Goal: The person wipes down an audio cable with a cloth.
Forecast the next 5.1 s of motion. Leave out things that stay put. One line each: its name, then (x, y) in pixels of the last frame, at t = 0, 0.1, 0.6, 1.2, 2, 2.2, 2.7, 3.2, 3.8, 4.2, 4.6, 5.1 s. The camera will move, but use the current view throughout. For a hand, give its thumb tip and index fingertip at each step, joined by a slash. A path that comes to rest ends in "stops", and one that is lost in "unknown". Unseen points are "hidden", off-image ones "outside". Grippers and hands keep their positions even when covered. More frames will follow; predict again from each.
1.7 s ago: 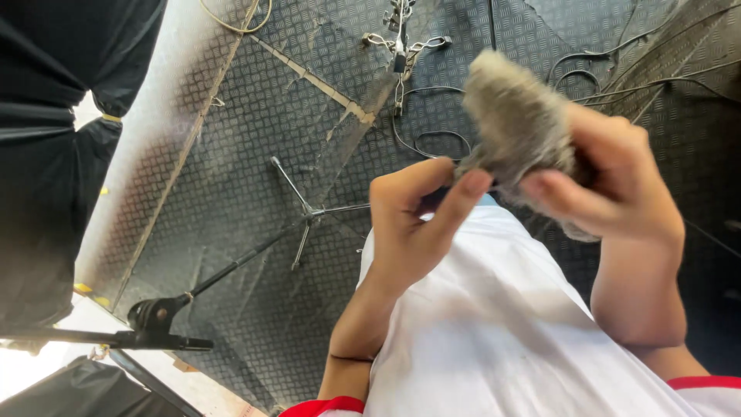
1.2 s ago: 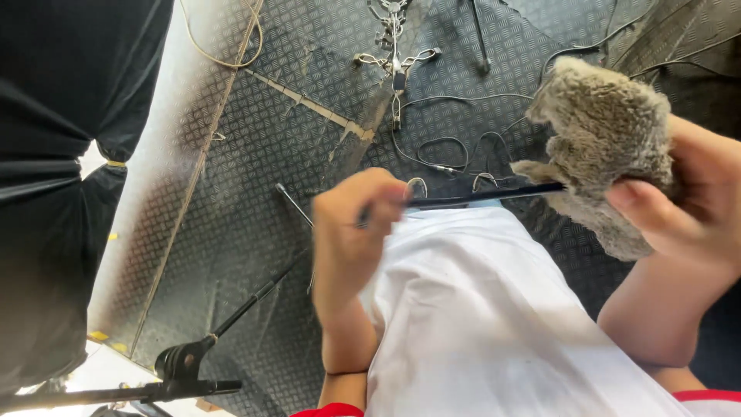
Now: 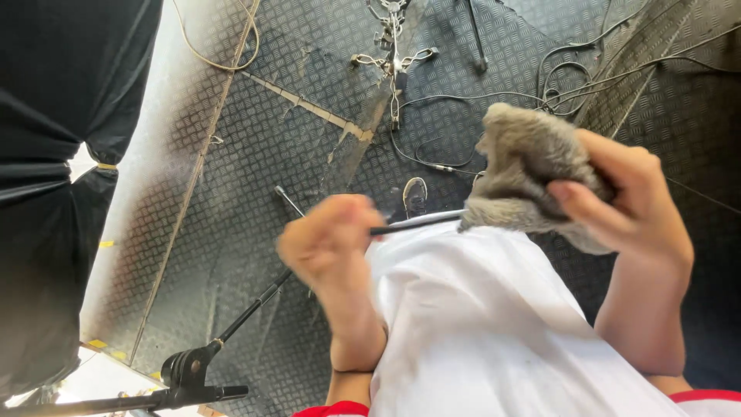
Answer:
grey fluffy cloth: (533, 171) (557, 167) (524, 163) (527, 180) (654, 153) (548, 186) (520, 209) (602, 220) (487, 238) (539, 213) (491, 233) (513, 203)
black audio cable: (415, 222) (404, 215) (427, 222) (476, 230) (493, 188) (468, 208) (468, 199) (511, 209) (439, 239) (453, 187) (422, 243) (471, 201)
left hand: (359, 206)/(373, 219) (327, 198)/(347, 208) (494, 223)/(466, 221) (533, 240)/(521, 235) (452, 210)/(463, 203) (415, 209)/(441, 215) (379, 223)/(408, 223) (473, 208)/(488, 233) (407, 229)/(411, 255) (444, 200)/(430, 197) (395, 224)/(388, 248) (489, 218)/(465, 232)
right hand: (556, 194)/(541, 157) (576, 181)/(567, 144) (557, 193)/(551, 151) (553, 211)/(559, 167) (706, 154)/(669, 155) (573, 172)/(555, 135) (506, 173)/(485, 166) (578, 239)/(564, 153) (482, 252)/(472, 222) (524, 217)/(519, 189) (491, 251)/(477, 226) (509, 218)/(510, 188)

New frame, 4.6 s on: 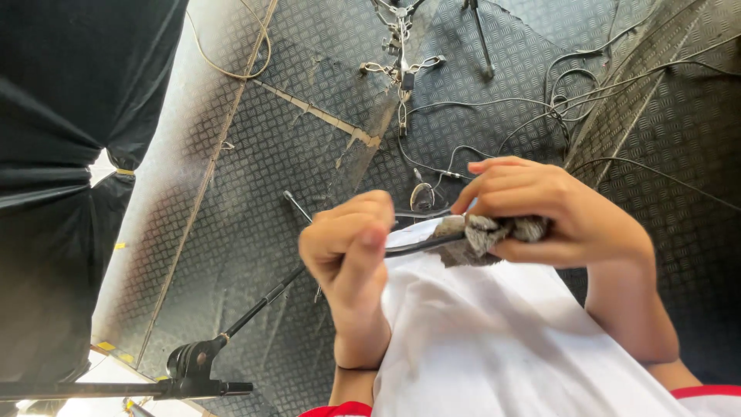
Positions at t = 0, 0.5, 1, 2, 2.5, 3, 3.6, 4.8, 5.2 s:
grey fluffy cloth: (492, 235) (512, 204) (501, 233) (531, 257) (603, 268) (566, 255) (588, 296) (614, 282) (574, 279)
black audio cable: (423, 244) (471, 203) (469, 229) (454, 259) (543, 245) (496, 258) (533, 282) (551, 241) (538, 271)
left hand: (394, 224)/(389, 250) (488, 220)/(465, 234) (460, 219)/(455, 232) (492, 240)/(472, 269) (523, 227)/(502, 240) (469, 261)/(424, 264) (581, 339)/(512, 287) (533, 216)/(493, 224) (544, 270)/(484, 275)
right hand: (493, 254)/(478, 229) (508, 220)/(509, 190) (484, 254)/(477, 228) (506, 275)/(506, 254) (568, 274)/(604, 270) (539, 263)/(549, 255) (557, 301)/(575, 278) (575, 286)/(606, 281) (544, 284)/(557, 268)

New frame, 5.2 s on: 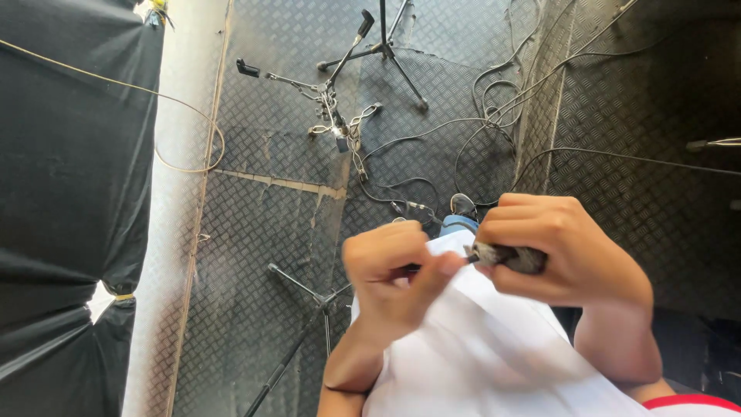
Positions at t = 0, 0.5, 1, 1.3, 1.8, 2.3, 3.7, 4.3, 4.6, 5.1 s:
grey fluffy cloth: (507, 256) (552, 270) (512, 234) (520, 277) (475, 237) (507, 269) (445, 232) (461, 262) (465, 248) (470, 246)
black audio cable: (469, 259) (498, 264) (440, 241) (453, 266) (421, 262) (442, 208) (427, 247) (375, 221) (366, 222) (372, 216)
left hand: (458, 257)/(422, 279) (476, 260)/(448, 261) (384, 242)/(378, 266) (493, 238)/(471, 253) (379, 232)/(359, 272) (477, 266)/(446, 289) (426, 261)/(407, 287) (434, 252)/(413, 279) (440, 238)/(427, 263) (442, 238)/(435, 259)
right hand: (486, 269)/(490, 251) (535, 281)/(549, 260) (489, 247)/(499, 235) (488, 283)/(499, 261) (460, 254)/(465, 243) (485, 280)/(485, 258) (439, 252)/(418, 236) (436, 292)/(433, 269) (437, 281)/(445, 260) (441, 278)/(443, 256)

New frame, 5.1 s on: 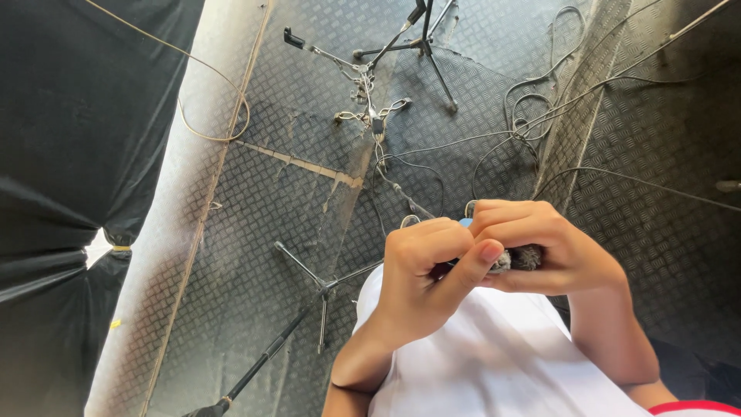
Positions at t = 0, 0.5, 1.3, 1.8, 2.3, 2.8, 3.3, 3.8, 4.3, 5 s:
grey fluffy cloth: (516, 258) (522, 260) (531, 260) (523, 264) (474, 233) (481, 231) (436, 212) (432, 228) (386, 178) (390, 170)
black audio cable: (419, 208) (424, 205) (422, 208) (423, 210) (424, 209) (409, 197) (417, 236) (402, 257) (343, 210) (367, 168)
left hand: (498, 247)/(478, 265) (500, 240)/(477, 261) (503, 241)/(476, 266) (497, 245)/(475, 270) (455, 249)/(429, 280) (440, 233)/(425, 251) (407, 231)/(394, 265) (412, 246)/(407, 263) (336, 231)/(350, 242) (374, 173)/(376, 191)
right hand: (479, 285)/(485, 263) (480, 277)/(488, 255) (490, 276)/(495, 255) (484, 280)/(489, 263) (457, 252)/(448, 237) (453, 250)/(448, 231) (430, 226)/(411, 212) (421, 249)/(408, 228) (383, 192)/(374, 185) (385, 180)/(377, 170)

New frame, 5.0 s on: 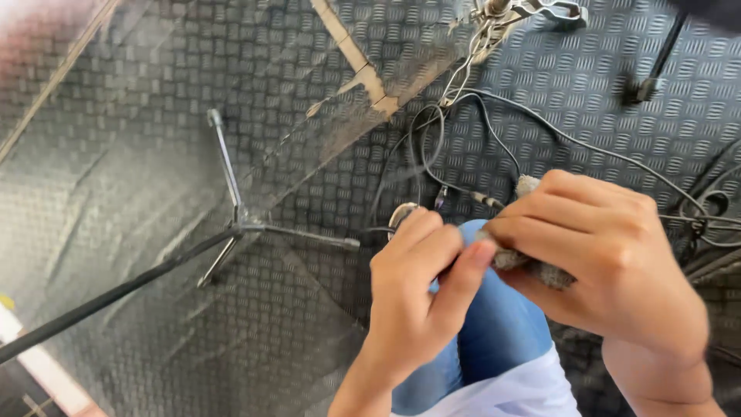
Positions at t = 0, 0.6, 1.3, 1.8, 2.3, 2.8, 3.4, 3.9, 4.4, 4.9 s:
grey fluffy cloth: (530, 257) (556, 256) (595, 237) (586, 246) (583, 223) (613, 213) (551, 212) (593, 226) (623, 214) (544, 205)
black audio cable: (477, 199) (514, 246) (586, 168) (597, 191) (559, 204) (651, 171) (595, 200) (591, 181) (584, 175) (543, 178)
left hand: (489, 242)/(458, 269) (470, 235)/(461, 247) (540, 201)/(529, 186) (595, 253)/(570, 218) (482, 197)/(468, 212) (655, 224)/(645, 228) (522, 257)/(498, 260) (560, 284)/(585, 228) (556, 204)/(559, 189) (521, 186)/(517, 177)
right hand: (499, 261)/(499, 233) (535, 268)/(543, 239) (562, 236)/(586, 228) (567, 266)/(580, 236) (561, 232)/(568, 218) (593, 262)/(603, 234) (542, 227)/(540, 204) (570, 286)/(571, 251) (668, 233)/(634, 202) (525, 198)/(550, 175)

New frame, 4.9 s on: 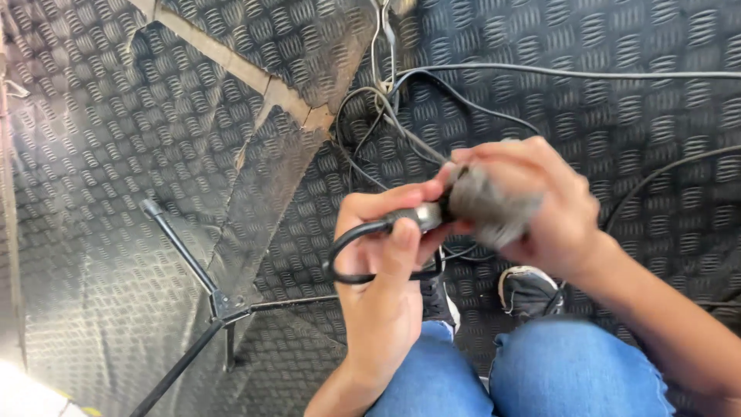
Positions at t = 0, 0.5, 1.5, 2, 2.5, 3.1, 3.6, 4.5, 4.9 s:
grey fluffy cloth: (491, 206) (469, 230) (476, 162) (440, 178) (428, 143) (505, 195) outside hidden hidden
black audio cable: (399, 220) (397, 238) (434, 140) (449, 216) (460, 193) (464, 198) outside stops
left hand: (399, 226)/(403, 200) (403, 251)/(424, 226) (481, 255)/(433, 220) (447, 246)/(443, 258) (491, 262)/(455, 280) (490, 278)/(474, 262) (664, 415)/(622, 367) unknown
right hand: (464, 200)/(477, 160) (497, 270)/(449, 239) (469, 238)/(438, 204) (451, 205)/(418, 173) (441, 153)/(410, 124) (506, 267)/(486, 231) outside unknown

